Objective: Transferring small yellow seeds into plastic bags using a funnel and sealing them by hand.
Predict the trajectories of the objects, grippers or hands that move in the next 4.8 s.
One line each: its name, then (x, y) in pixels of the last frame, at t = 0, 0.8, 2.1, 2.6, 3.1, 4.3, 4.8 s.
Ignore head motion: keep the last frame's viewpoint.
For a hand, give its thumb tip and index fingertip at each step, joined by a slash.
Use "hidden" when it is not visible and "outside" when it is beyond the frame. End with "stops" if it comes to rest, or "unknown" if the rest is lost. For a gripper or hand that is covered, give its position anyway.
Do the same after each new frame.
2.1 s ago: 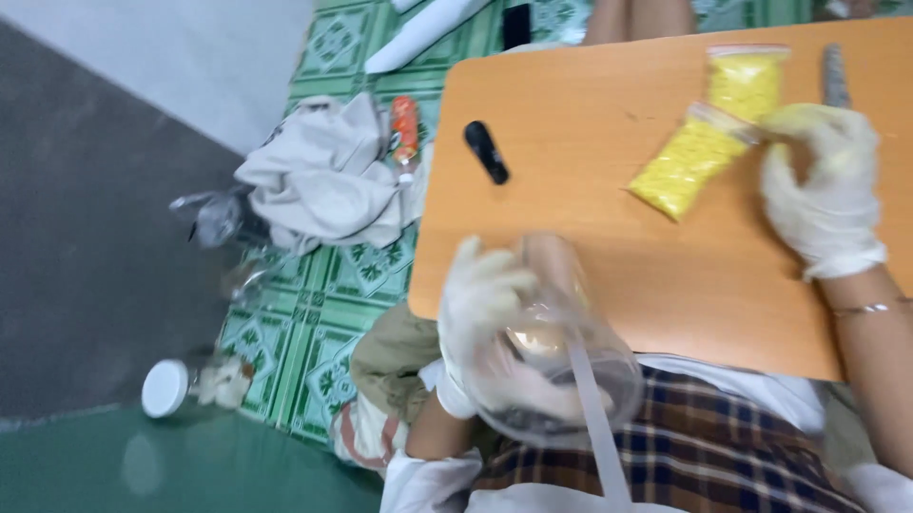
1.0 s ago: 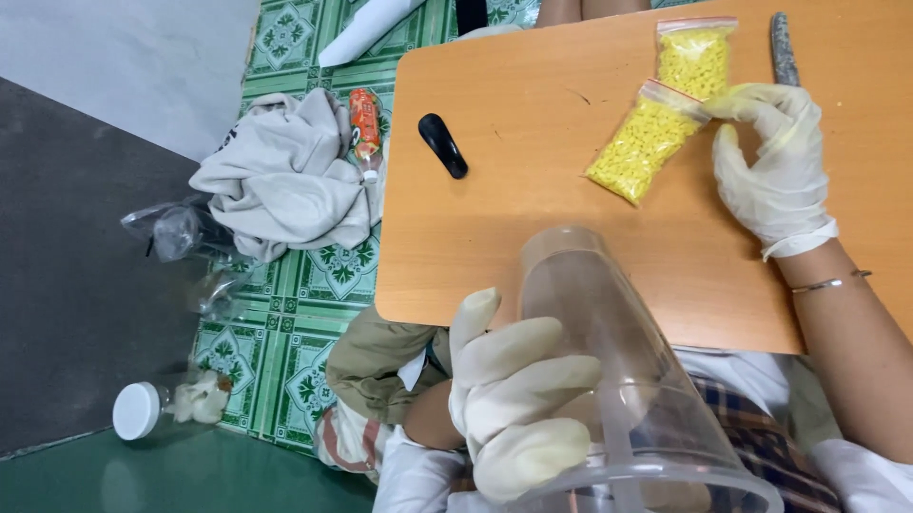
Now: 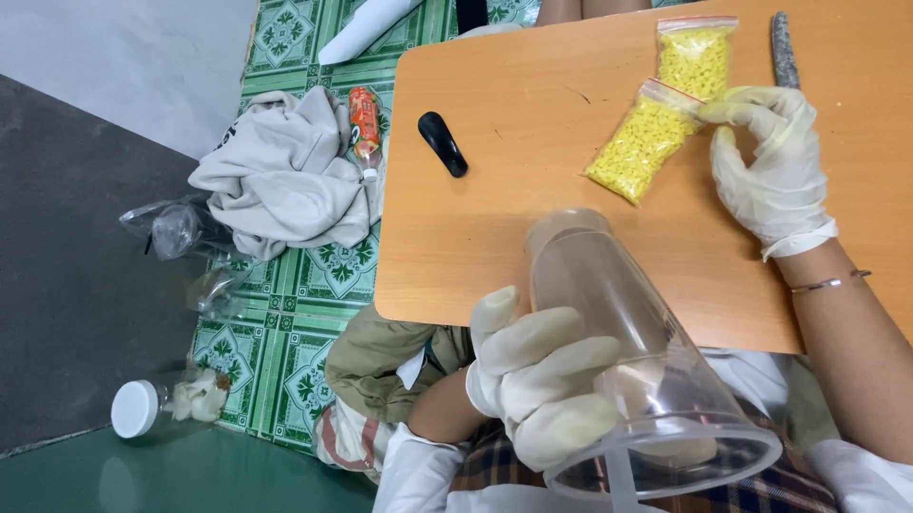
clear plastic cup with straw: (622, 349) (621, 356) (361, 200) (277, 126) (291, 423) stops
zip bag of yellow seeds: (642, 143) (645, 142) (795, 111) hidden hidden (697, 125) (724, 134)
left hand: (643, 375)/(593, 390) (675, 394)/(599, 362) (447, 191)/(343, 153) (324, 119)/(235, 140) (286, 214)/(230, 270) (733, 150)/(671, 70) (729, 126)/(715, 102)
right hand: (727, 137)/(708, 120) (727, 141)/(707, 126) (866, 119)/(853, 105) unknown

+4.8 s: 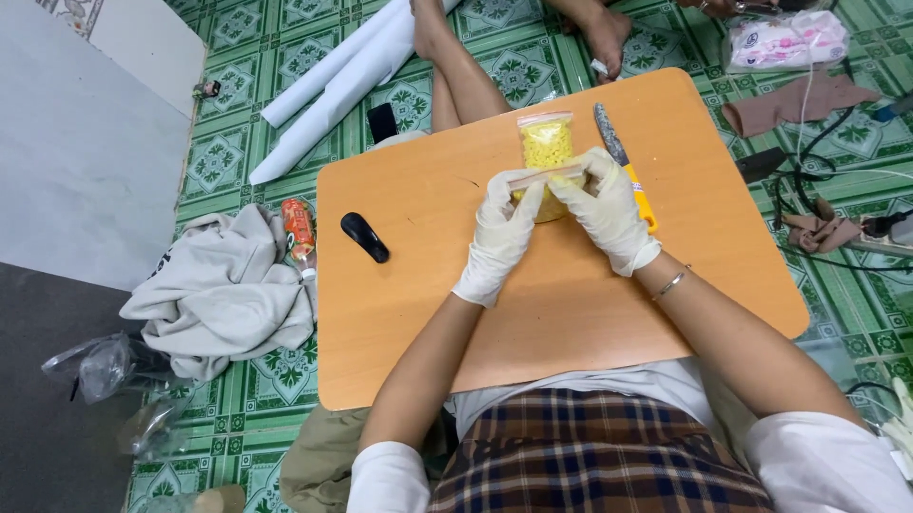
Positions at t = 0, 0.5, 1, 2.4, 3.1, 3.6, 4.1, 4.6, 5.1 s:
zip bag of yellow seeds: (546, 195) (547, 195) (539, 217) (545, 193) (548, 202) (538, 190) (559, 164) (578, 157) (605, 143)
left hand: (546, 190)/(533, 175) (547, 198)/(541, 190) (546, 206)/(549, 199) (545, 192)/(542, 188) (545, 187)/(547, 181) (535, 184)/(520, 184) (556, 192)/(529, 178) (579, 224)/(550, 176) (561, 205)/(523, 155)
right hand: (551, 183)/(561, 168) (547, 195)/(551, 175) (536, 210)/(538, 193) (515, 219)/(512, 207) (524, 223)/(519, 212) (532, 193)/(539, 196) (576, 151)/(565, 148) (610, 142)/(584, 135) (603, 142)/(609, 123)

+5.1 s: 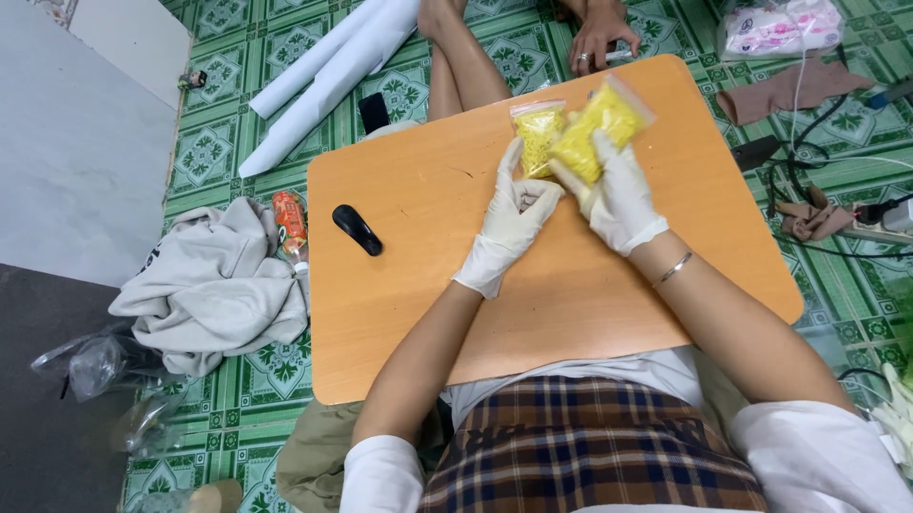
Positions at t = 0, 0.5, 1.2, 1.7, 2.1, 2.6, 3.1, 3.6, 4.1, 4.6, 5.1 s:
zip bag of yellow seeds: (599, 131) (577, 146) (547, 173) (542, 184) (536, 180) (535, 180) (536, 182) (536, 182) (541, 179) stops
left hand: (555, 194)/(516, 143) (566, 205)/(508, 136) (547, 181)/(543, 158) (544, 169)/(525, 152) (527, 177)/(516, 168) (552, 181)/(533, 166) (541, 184)/(534, 166) (540, 189)/(539, 169) (545, 185)/(529, 162) (531, 179)/(522, 156) (545, 184)/(528, 161)
right hand: (597, 130)/(603, 111) (587, 141)/(592, 124) (545, 168)/(545, 148) (544, 160)/(537, 156) (546, 161)/(546, 158) (542, 168)/(540, 157) (541, 182)/(537, 156) (536, 187)/(540, 161) (546, 176)/(549, 161) (545, 170)/(547, 159) (548, 185)/(546, 153)

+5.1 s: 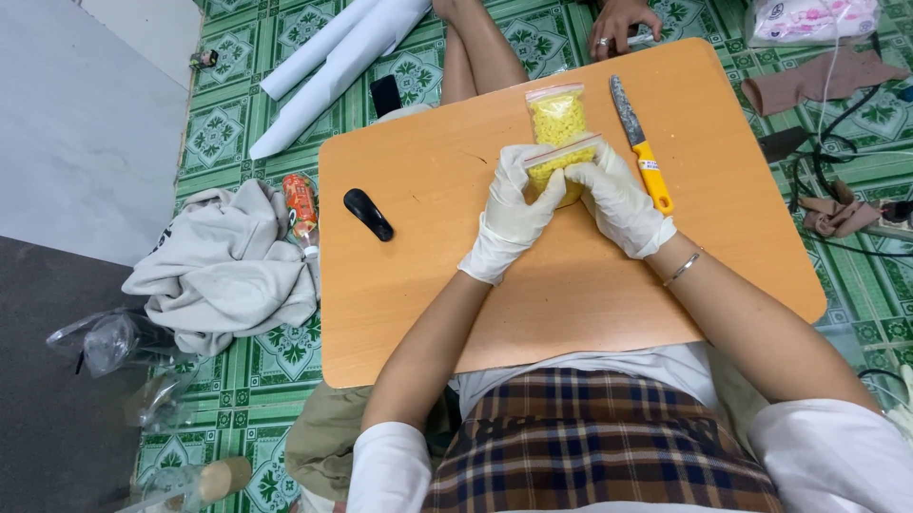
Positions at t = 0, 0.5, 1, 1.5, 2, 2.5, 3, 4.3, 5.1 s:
zip bag of yellow seeds: (561, 170) (549, 161) (556, 160) (552, 166) (553, 165) (549, 169) (564, 174) (590, 156) (588, 157)
left hand: (562, 173)/(545, 150) (524, 151)/(530, 144) (514, 163)/(461, 102) (541, 163)/(497, 102) (492, 163)/(470, 134) (518, 171)/(484, 119) (517, 178)/(489, 138) (560, 210)/(558, 196) (578, 201)/(573, 193)
right hand: (565, 174)/(563, 142) (564, 142)/(568, 139) (555, 160)/(569, 141) (547, 167)/(564, 150) (543, 163)/(563, 148) (543, 165)/(558, 150) (545, 167)/(560, 146) (544, 191)/(526, 162) (610, 130)/(553, 138)

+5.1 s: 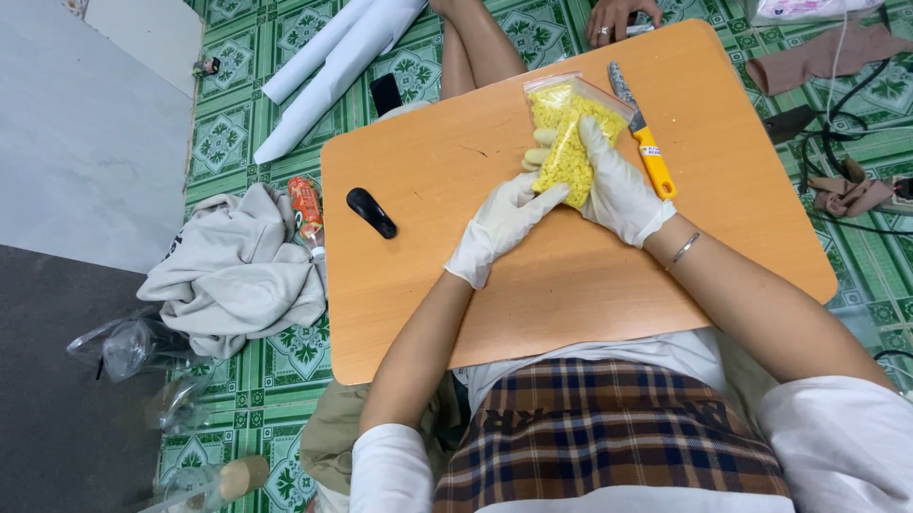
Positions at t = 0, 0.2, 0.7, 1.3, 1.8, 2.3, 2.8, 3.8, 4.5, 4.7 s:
zip bag of yellow seeds: (579, 148) (578, 153) (541, 144) (510, 188) (513, 160) (520, 165) (528, 172) (536, 171) stops
left hand: (570, 194)/(566, 185) (571, 197)/(564, 191) (513, 145)/(508, 139) (539, 182)/(517, 135) (487, 153)/(458, 102) (498, 150)/(491, 122) (558, 188)/(537, 145) (545, 185)/(533, 145) stops
right hand: (599, 120)/(543, 130) (611, 110)/(559, 117) (583, 116)/(575, 108) (538, 221)/(527, 200) (527, 208)/(520, 195) (527, 205)/(529, 184) (543, 169)/(542, 140) (541, 195)/(555, 188) (538, 196)/(562, 192) (536, 193)/(550, 183)

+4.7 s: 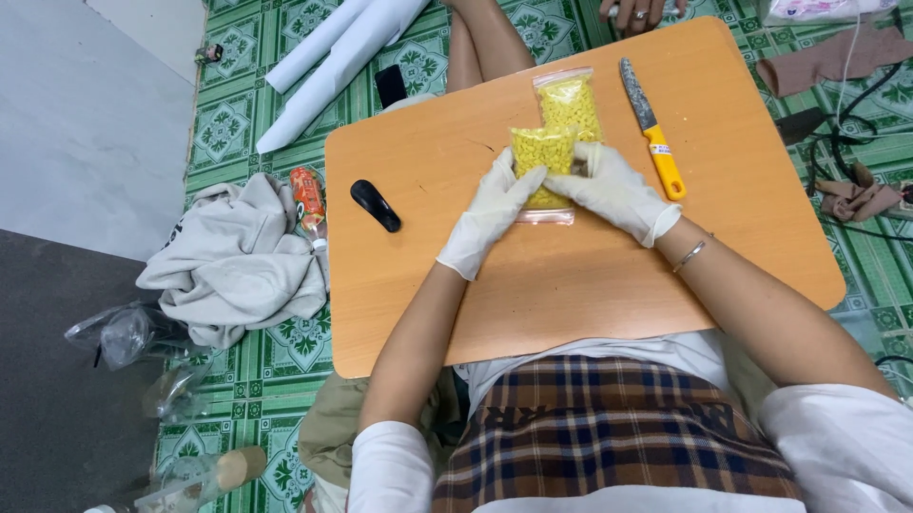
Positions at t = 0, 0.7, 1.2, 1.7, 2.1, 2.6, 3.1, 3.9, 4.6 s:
zip bag of yellow seeds: (544, 171) (560, 148) (568, 137) (569, 155) (570, 164) (550, 155) (559, 183) (555, 184) (561, 220)
left hand: (549, 177)/(537, 141) (548, 171)/(535, 151) (569, 188)/(553, 172) (563, 194)/(559, 171) (564, 200)/(563, 174) (556, 183)/(550, 156) (559, 192)/(556, 182) (558, 173)/(552, 164) (551, 197)/(542, 180)
right hand: (543, 189)/(558, 179) (577, 131)/(572, 116) (598, 119)/(580, 106) (559, 160)/(559, 118) (542, 171)/(532, 141) (546, 165)/(542, 162) (539, 164)/(551, 175) (545, 161)/(556, 145) (558, 196)/(553, 178)

